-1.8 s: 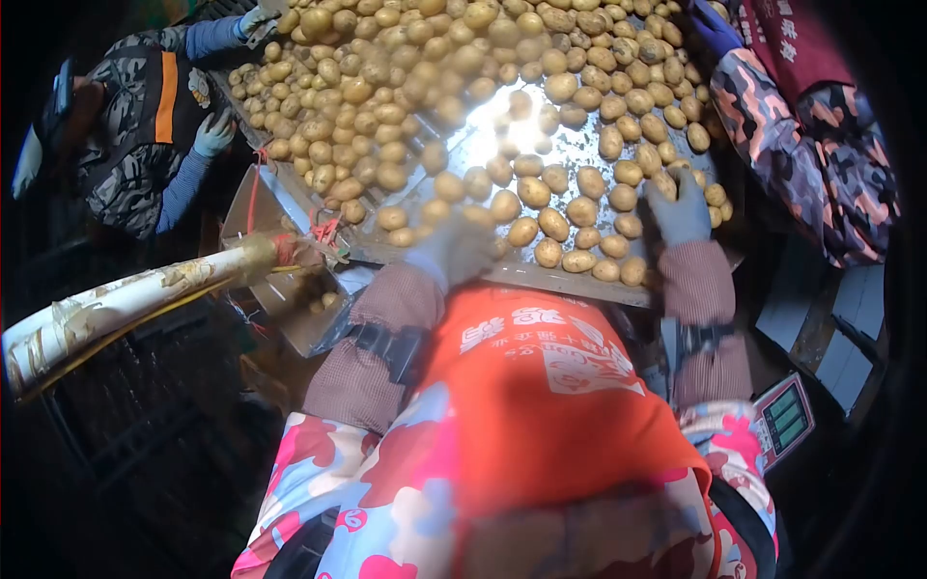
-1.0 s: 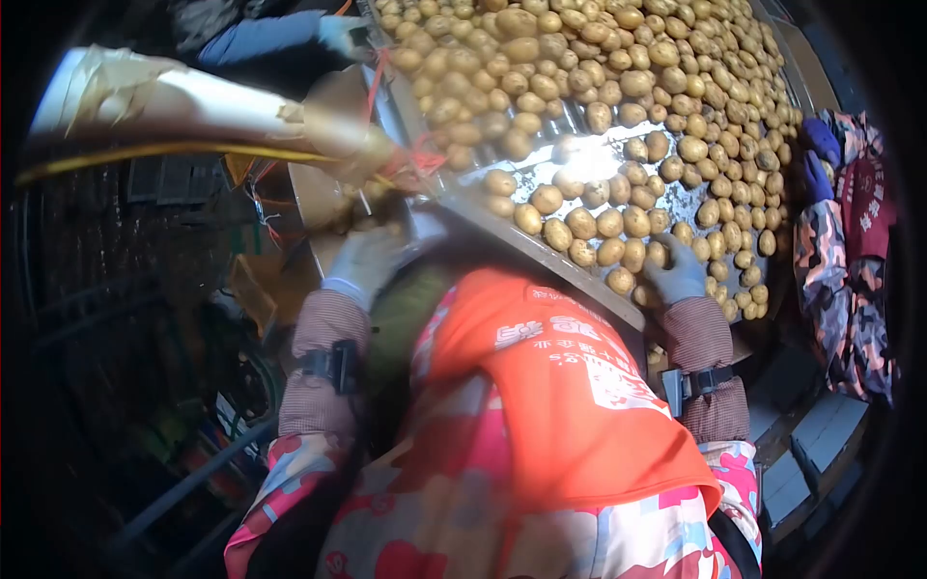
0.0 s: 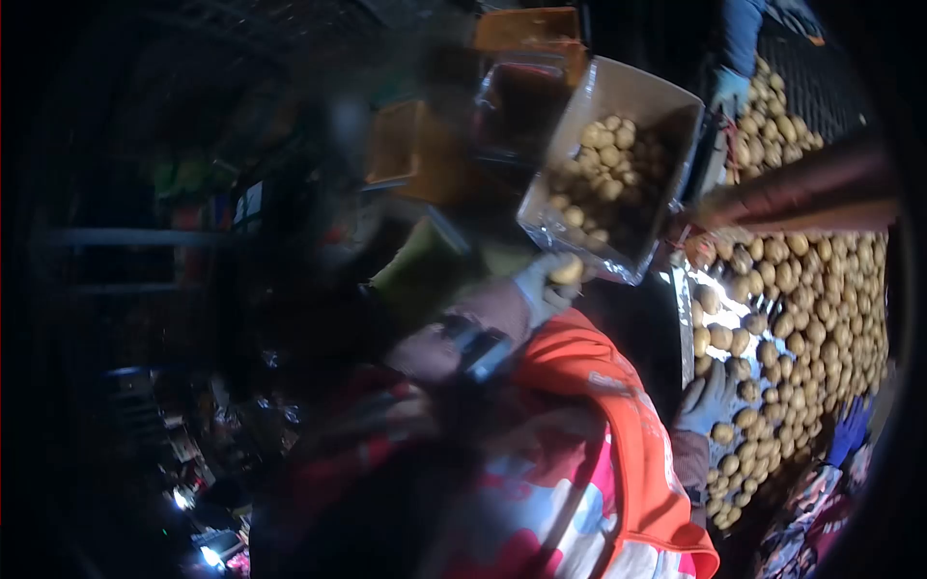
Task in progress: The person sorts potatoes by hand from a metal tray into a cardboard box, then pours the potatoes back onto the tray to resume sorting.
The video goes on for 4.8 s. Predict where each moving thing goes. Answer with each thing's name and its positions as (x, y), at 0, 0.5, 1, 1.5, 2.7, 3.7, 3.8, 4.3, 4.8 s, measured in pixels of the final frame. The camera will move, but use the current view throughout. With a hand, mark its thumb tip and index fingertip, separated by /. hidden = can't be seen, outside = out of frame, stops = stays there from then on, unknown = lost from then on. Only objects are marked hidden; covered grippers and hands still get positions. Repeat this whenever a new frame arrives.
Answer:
yellow potato: hidden hidden hidden hidden (769, 424) (585, 113) (556, 26) hidden hidden
left hand: (568, 263)/(583, 262) (551, 187)/(556, 197) (730, 373)/(711, 381) (724, 340)/(703, 357) (732, 377)/(724, 387) (556, 144)/(561, 147) (506, 94)/(510, 99) (708, 368)/(696, 379) (735, 372)/(714, 390)
right hand: (703, 378)/(719, 361) (710, 382)/(722, 374) (711, 484)/(730, 493) (755, 458)/(771, 468) (764, 420)/(779, 420) (724, 394)/(753, 382) (720, 396)/(751, 383) (718, 455)/(743, 458) (777, 483)/(789, 485)

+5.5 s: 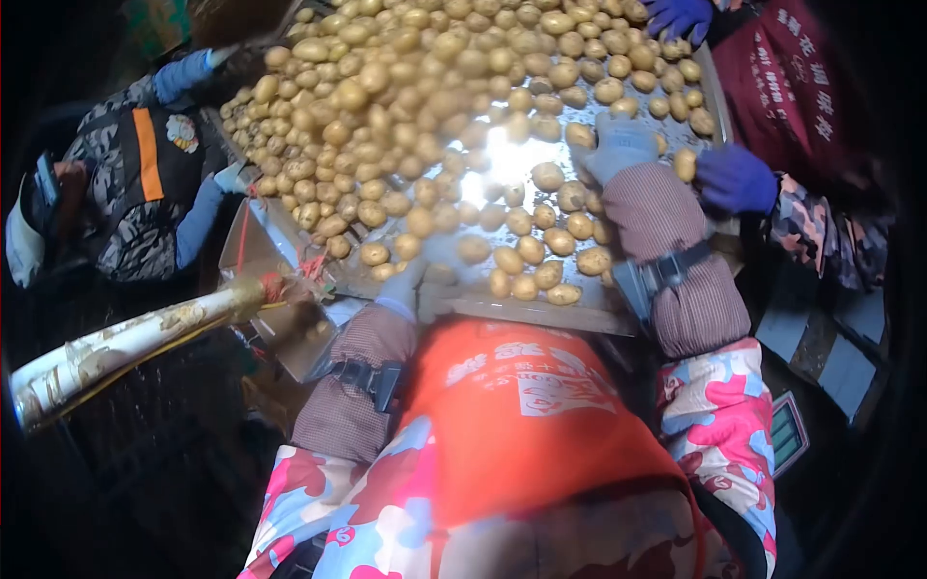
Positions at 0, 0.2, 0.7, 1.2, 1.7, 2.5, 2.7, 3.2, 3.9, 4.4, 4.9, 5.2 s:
yellow potato: (579, 136) (570, 133) (443, 289) hidden hidden hidden hidden hidden hidden hidden hidden hidden
left hand: (420, 254)/(448, 272) (419, 259)/(442, 270) (443, 274)/(463, 264) (239, 381)/(245, 382) (264, 373)/(276, 370) (438, 248)/(459, 262) (435, 242)/(458, 260) (388, 292)/(413, 292) (422, 281)/(445, 299) (446, 255)/(471, 276) (451, 254)/(469, 271) (450, 251)/(465, 263)
right hand: (584, 146)/(598, 128) (568, 148)/(588, 133) (486, 265)/(476, 230) (479, 273)/(472, 240) (478, 265)/(468, 239) (686, 223)/(694, 218) (679, 207)/(684, 206) (541, 232)/(542, 201) (584, 202)/(608, 159) (698, 194)/(718, 169) (652, 254)/(663, 212) (590, 277)/(599, 240)

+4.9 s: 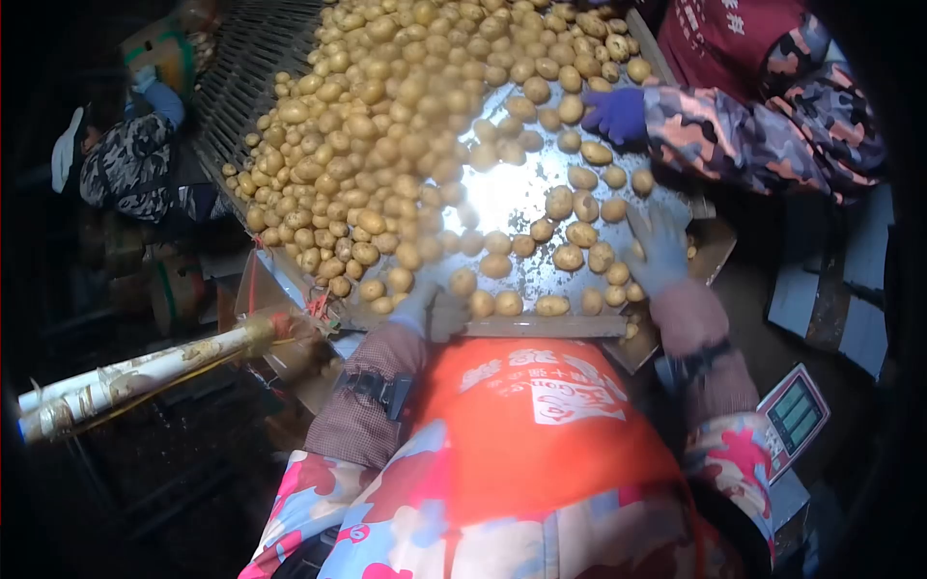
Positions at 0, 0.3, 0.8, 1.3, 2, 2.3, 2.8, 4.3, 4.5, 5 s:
cardboard box of potatoes: (695, 263) (695, 263) (695, 263) (632, 274) (690, 301) (692, 325) (687, 326) (684, 329) (690, 325) (677, 311)
left hand: (436, 279)/(455, 293) (436, 277)/(452, 287) (436, 285)/(455, 299) (442, 291)/(461, 301) (576, 352)/(572, 339) (608, 349)/(590, 348) (593, 361)/(582, 355) (605, 332)/(598, 338) (601, 336)/(596, 341) (612, 336)/(607, 340)
right hand: (626, 250)/(629, 208) (566, 281)/(567, 244) (645, 269)/(668, 235) (662, 315)/(688, 296) (682, 339)/(688, 342) (679, 375)/(686, 374) (676, 373)/(682, 374) (671, 367)/(677, 366) (691, 362)/(703, 353) (658, 321)/(670, 311)

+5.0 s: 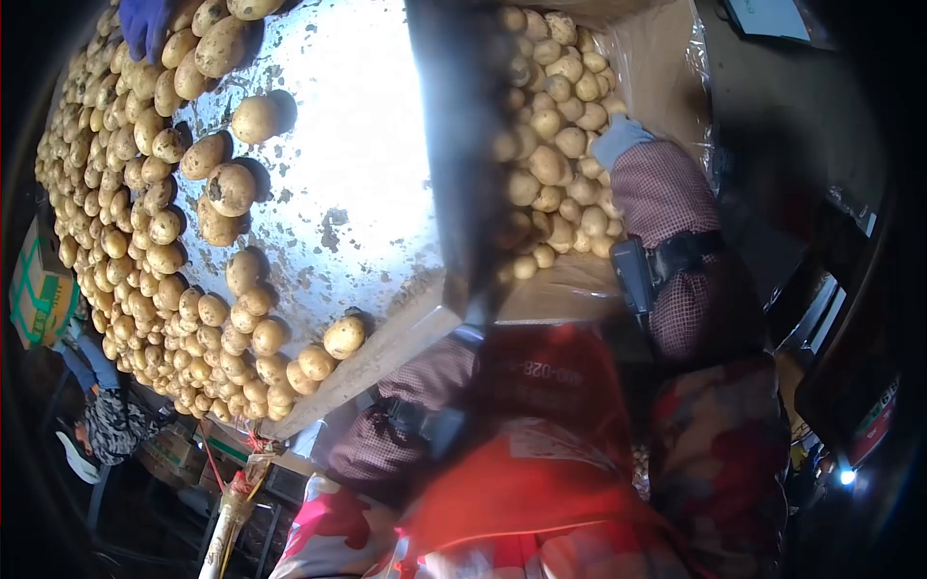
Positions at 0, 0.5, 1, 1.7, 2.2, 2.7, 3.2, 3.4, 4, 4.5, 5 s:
cardboard box of potatoes: (577, 152) (575, 152) (571, 180) (568, 183) (551, 174) (626, 181) (607, 160) (598, 161) (576, 156) (583, 161) (587, 170)
left hand: (516, 253)/(521, 256) (520, 255)/(524, 257) (501, 299)/(504, 300) (513, 306)/(512, 304) (548, 300)/(543, 296) (524, 303)/(525, 300) (489, 286)/(492, 299) (485, 291)/(492, 302) (473, 294)/(487, 302) (465, 297)/(486, 302) (526, 383)/(549, 381)
right hand: (593, 152)/(604, 119) (587, 215)/(597, 205) (660, 217)/(675, 197) (657, 212)/(676, 197) (659, 218)/(673, 211) (699, 218)/(707, 205) (680, 222)/(689, 211) (673, 221)/(686, 209) (637, 227)/(665, 218) (657, 214)/(670, 204) (596, 212)/(617, 161)

